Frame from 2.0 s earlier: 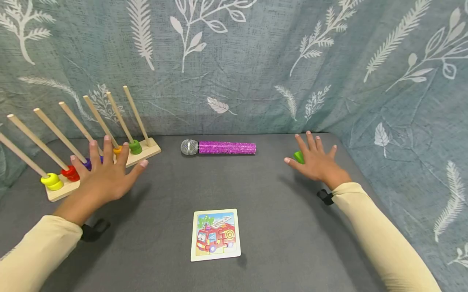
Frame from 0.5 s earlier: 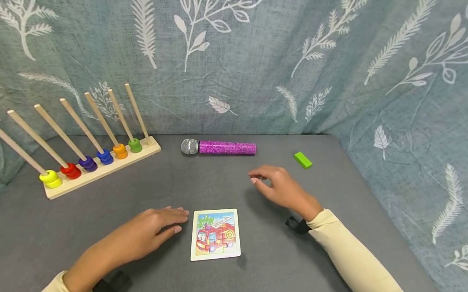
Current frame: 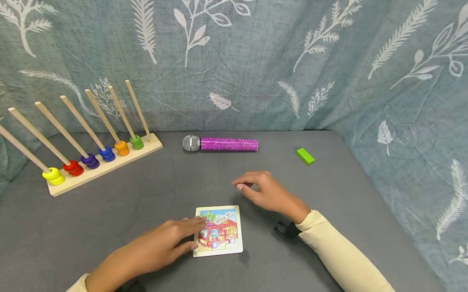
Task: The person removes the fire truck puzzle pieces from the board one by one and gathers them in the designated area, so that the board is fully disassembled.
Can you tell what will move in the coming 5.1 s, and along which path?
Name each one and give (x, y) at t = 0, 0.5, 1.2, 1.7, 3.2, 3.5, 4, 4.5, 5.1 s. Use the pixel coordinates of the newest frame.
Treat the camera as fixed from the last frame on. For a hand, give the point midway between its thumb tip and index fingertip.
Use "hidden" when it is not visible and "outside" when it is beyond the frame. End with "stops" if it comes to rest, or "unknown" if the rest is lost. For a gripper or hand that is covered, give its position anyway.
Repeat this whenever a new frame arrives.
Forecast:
puzzle corner piece with green tree: (205, 215) (205, 215) (205, 215) (205, 215) (204, 217) (205, 217) (205, 217) (208, 215) (214, 208)
left hand: (196, 232) (200, 242) stops
right hand: (226, 185) (214, 196) (202, 209) (199, 209) (199, 209) (196, 208) (198, 209) (201, 209) (205, 201)

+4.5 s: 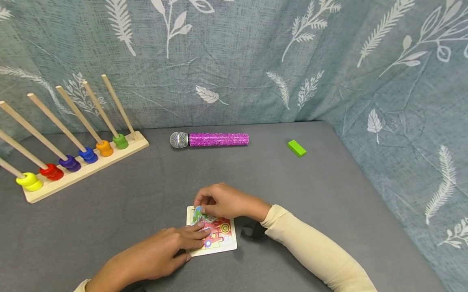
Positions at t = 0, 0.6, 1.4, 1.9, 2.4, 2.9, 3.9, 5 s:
puzzle corner piece with green tree: (199, 213) (205, 206) (225, 190) (238, 184) (244, 177) (247, 173) stops
right hand: (192, 208) (195, 199) (216, 183) (228, 178) (234, 171) (236, 168) (233, 169) (209, 195)

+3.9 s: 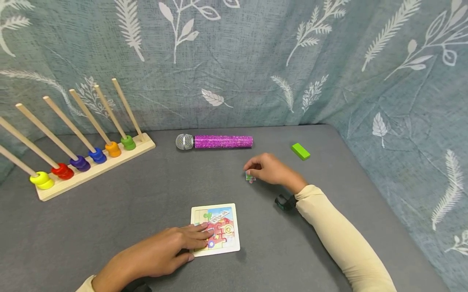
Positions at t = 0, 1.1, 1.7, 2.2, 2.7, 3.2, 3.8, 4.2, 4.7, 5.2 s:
right hand: (237, 171) (213, 197) (204, 206) (202, 208) (200, 210) (198, 211) (198, 211) (200, 207) (200, 208) (205, 208)

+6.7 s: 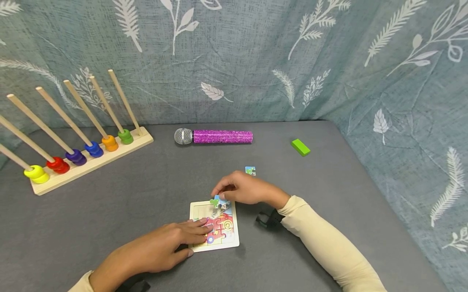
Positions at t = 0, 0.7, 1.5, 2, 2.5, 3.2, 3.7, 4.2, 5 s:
puzzle piece with sky and green tab: (221, 201) (234, 191) (247, 183) (253, 176) (259, 172) (265, 171) stops
right hand: (208, 195) (222, 184) (234, 177) (240, 171) (247, 166) (253, 166) (253, 165) (252, 161) (245, 167)

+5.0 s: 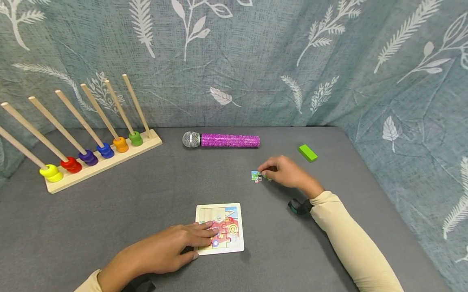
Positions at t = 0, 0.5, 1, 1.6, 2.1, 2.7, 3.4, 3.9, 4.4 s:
right hand: (251, 172) (245, 182) (237, 190) (231, 198) (224, 205) (220, 208) (218, 210) stops

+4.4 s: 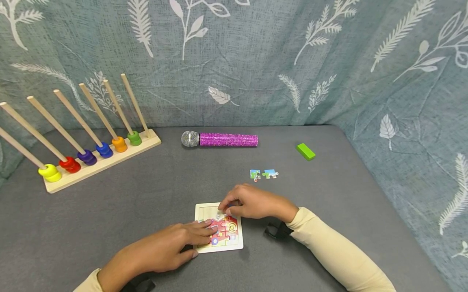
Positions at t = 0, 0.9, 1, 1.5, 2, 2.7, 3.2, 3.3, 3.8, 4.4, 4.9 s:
puzzle corner piece with ladder and red tab: (229, 213) (230, 210) (230, 211) (229, 211) (229, 212) (234, 203) (240, 199) (241, 199) (247, 196) (261, 188) (269, 180)
right hand: (215, 209) (216, 203) (216, 204) (215, 208) (216, 210) (223, 201) (227, 194) (228, 194) (234, 191) (247, 183) (256, 174)

